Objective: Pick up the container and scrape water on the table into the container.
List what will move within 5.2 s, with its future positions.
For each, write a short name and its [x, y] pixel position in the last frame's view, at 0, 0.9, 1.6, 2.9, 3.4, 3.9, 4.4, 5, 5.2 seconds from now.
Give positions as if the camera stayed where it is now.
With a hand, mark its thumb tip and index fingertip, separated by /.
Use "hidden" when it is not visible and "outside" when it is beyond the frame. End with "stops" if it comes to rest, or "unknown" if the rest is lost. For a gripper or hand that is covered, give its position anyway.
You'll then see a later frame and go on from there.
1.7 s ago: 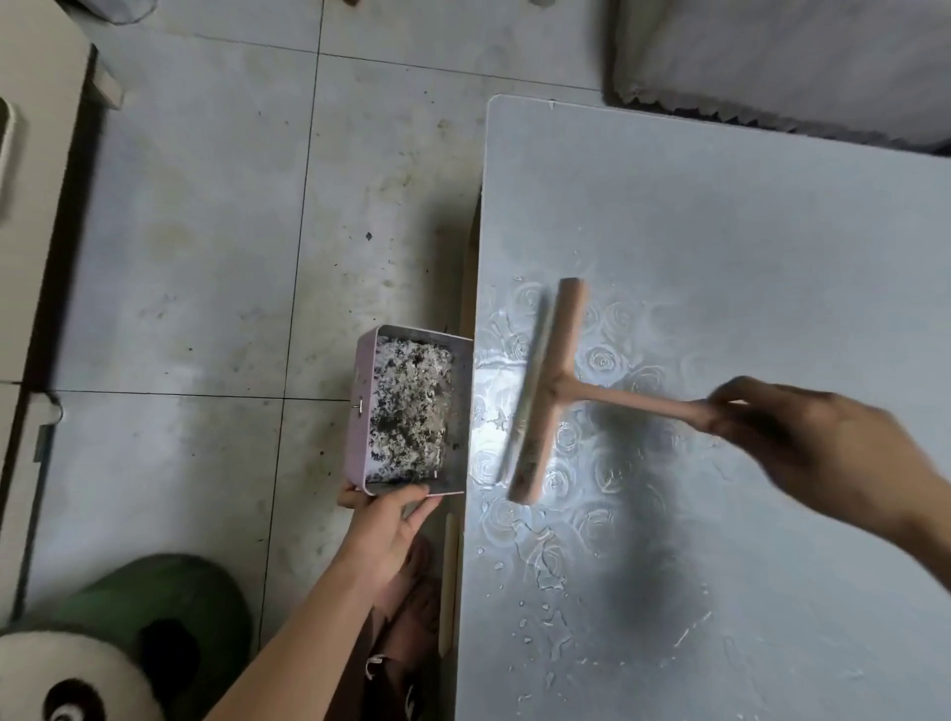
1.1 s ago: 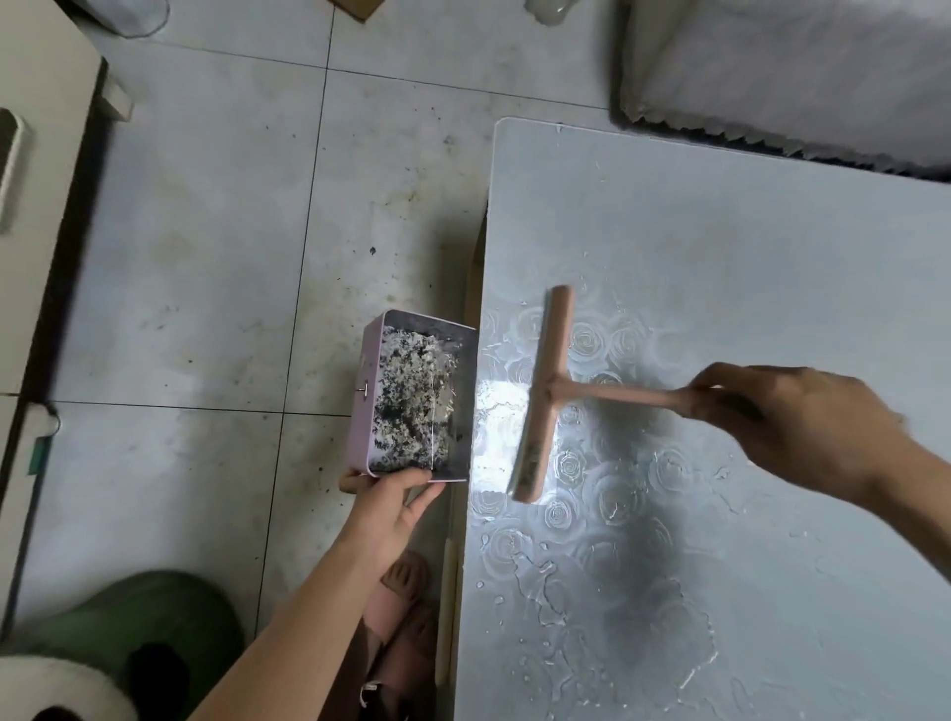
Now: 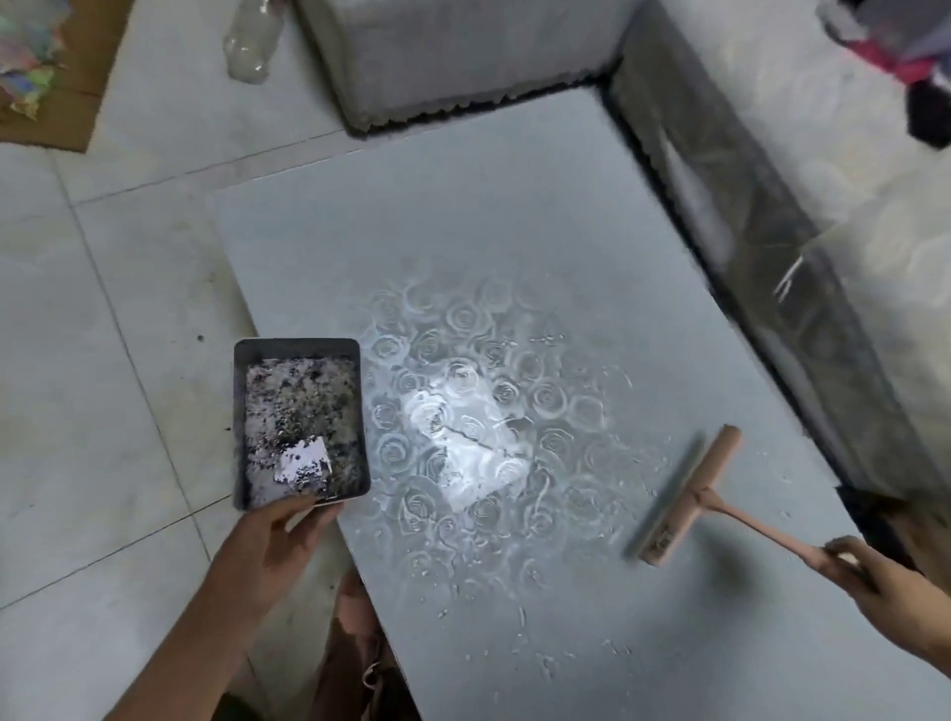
pink rectangular tin container: [302, 422] [406, 391] [325, 390] hidden hidden [254, 438] stops
pink squeegee: [709, 500] [600, 434] [596, 353] [489, 383] [462, 381] [440, 385] [391, 399] [317, 400] [359, 344]
left hand: [333, 492]/[332, 490] [412, 463]/[416, 439] [339, 462]/[339, 436] unknown
right hand: [824, 567]/[839, 577] [694, 458]/[683, 452] [698, 340]/[683, 336] [576, 375]/[569, 373] [547, 356]/[544, 353] [526, 374]/[523, 369] [492, 393]/[482, 382] [402, 354]/[395, 350] [430, 305]/[432, 301]

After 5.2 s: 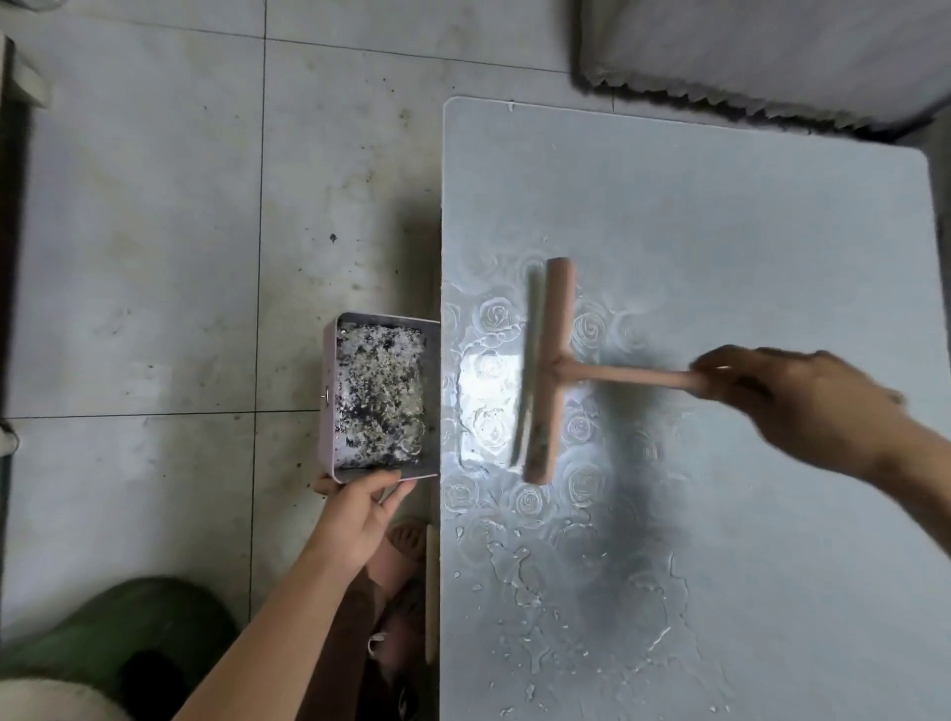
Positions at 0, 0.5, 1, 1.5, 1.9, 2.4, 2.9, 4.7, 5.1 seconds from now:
pink rectangular tin container: [382, 397] [380, 382] [379, 364] [385, 343] [376, 317] [383, 257] [382, 257] hidden [386, 415]
pink squeegee: [568, 372] [459, 363] [443, 335] [471, 300] [572, 175] [565, 162] [445, 183] [643, 560] [713, 614]
left hand: [399, 476]/[393, 462] [400, 465]/[392, 450] [399, 445]/[390, 422] [402, 422]/[392, 402] [392, 393]/[379, 371] [400, 331]/[383, 316] [403, 329]/[384, 310] unknown
right hand: [705, 380]/[694, 368] [595, 365]/[579, 349] [562, 318]/[550, 309] [588, 298]/[581, 291] [686, 175]/[687, 176] [671, 139]/[665, 145] [567, 138]/[536, 138] [764, 678]/[744, 632] outside

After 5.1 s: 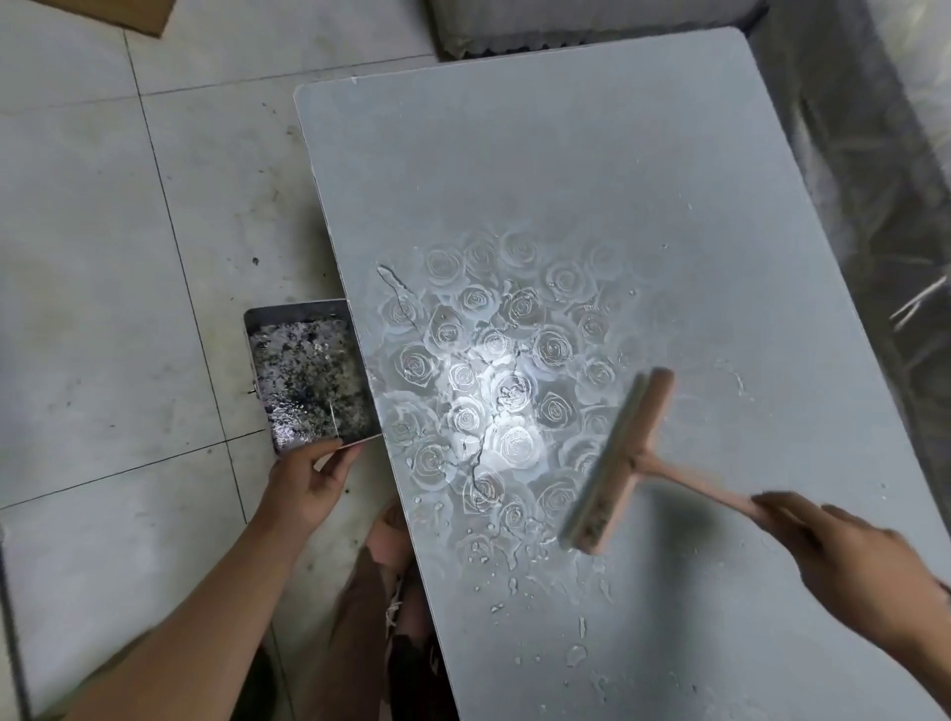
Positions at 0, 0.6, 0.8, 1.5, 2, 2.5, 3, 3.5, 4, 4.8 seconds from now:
pink rectangular tin container: [314, 378] [312, 378] [314, 373] [309, 338] [277, 346] [254, 361] [354, 329] [354, 289] [310, 273] [285, 343]
pink squeegee: [643, 462] [373, 361] [443, 277] [370, 259] [449, 278] [742, 437] [596, 345] [584, 327] [579, 317] [503, 311]
left hand: [342, 439]/[336, 433] [345, 447]/[341, 436] [346, 441]/[335, 427] [338, 404]/[322, 389] [302, 413]/[289, 390] [274, 452]/[266, 441] [358, 419]/[365, 395] [354, 376]/[362, 343] [316, 359]/[313, 320] [307, 402]/[300, 382]
right hand: [767, 530]/[765, 514] [471, 342]/[463, 333] [544, 247]/[538, 239] [468, 221]/[472, 224] [546, 311]/[544, 309] [880, 500]/[880, 502] [703, 352]/[687, 341] [680, 317]/[666, 313] [681, 289]/[666, 280] [604, 308]/[606, 307]

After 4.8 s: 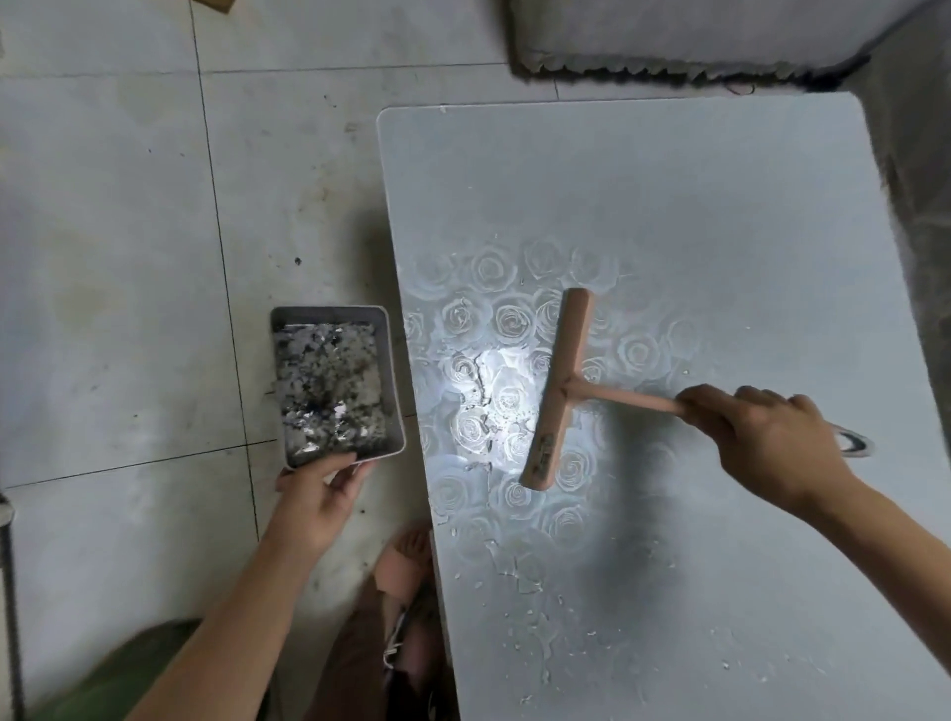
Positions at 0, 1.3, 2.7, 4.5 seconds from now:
pink rectangular tin container: [336, 387] [359, 378] [370, 505] [358, 401]
pink squeegee: [575, 388] [501, 353] [463, 544] [584, 381]
left hand: [352, 454]/[346, 428] [380, 453]/[372, 421] [391, 584]/[389, 579] [375, 474]/[370, 458]
right hand: [694, 413]/[691, 405] [614, 354]/[602, 344] [580, 582]/[563, 553] [686, 397]/[670, 379]

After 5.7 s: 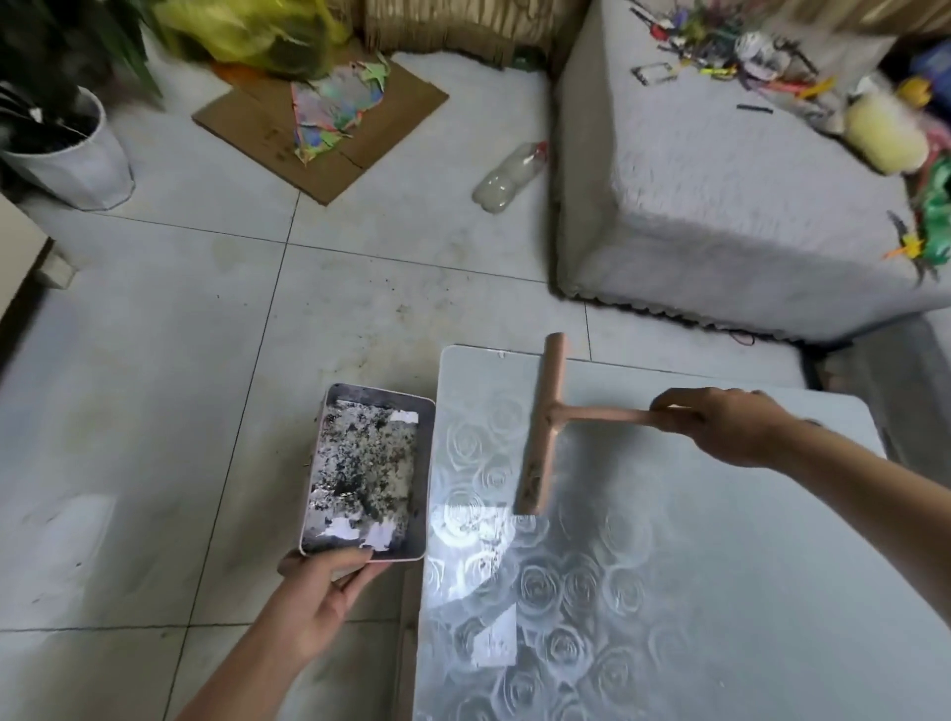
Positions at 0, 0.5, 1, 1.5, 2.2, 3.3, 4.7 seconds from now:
pink rectangular tin container: [369, 474] [350, 461] [304, 649] outside outside hidden outside
pink squeegee: [559, 415] [428, 444] outside outside hidden hidden hidden
left hand: [372, 557]/[359, 524] [357, 538]/[348, 527] outside outside outside unknown
right hand: [650, 403]/[639, 406] [553, 431]/[532, 418] outside unknown

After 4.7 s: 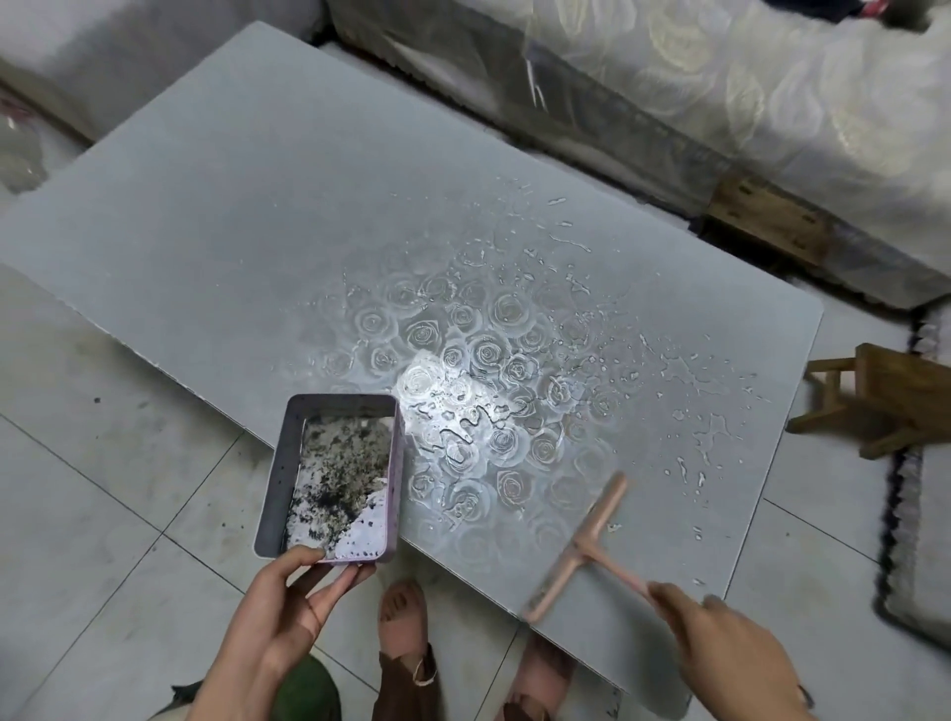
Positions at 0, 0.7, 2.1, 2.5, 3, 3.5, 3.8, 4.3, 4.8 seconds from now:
pink rectangular tin container: [331, 479] [260, 481] [133, 360] [165, 271] [142, 210] [111, 162] [120, 155] [156, 133] [247, 138]
pink squeegee: [585, 549] [507, 524] [376, 255] [344, 173] [205, 73] [261, 146] [205, 111] [303, 113] [395, 157]
left hand: [333, 562]/[343, 546] [256, 567]/[270, 549] [110, 429]/[149, 422] [129, 316]/[153, 314] [84, 225]/[101, 224] [57, 182]/[69, 174] [63, 172]/[81, 176] [110, 150]/[135, 166] [206, 159]/[224, 169]
right hand: [660, 609]/[636, 560] [547, 592]/[537, 547] [433, 292]/[426, 271] [391, 182]/[388, 173] [237, 75]/[241, 81] [280, 135]/[275, 147] [234, 115]/[206, 104] [342, 103]/[345, 101] [422, 152]/[425, 159]

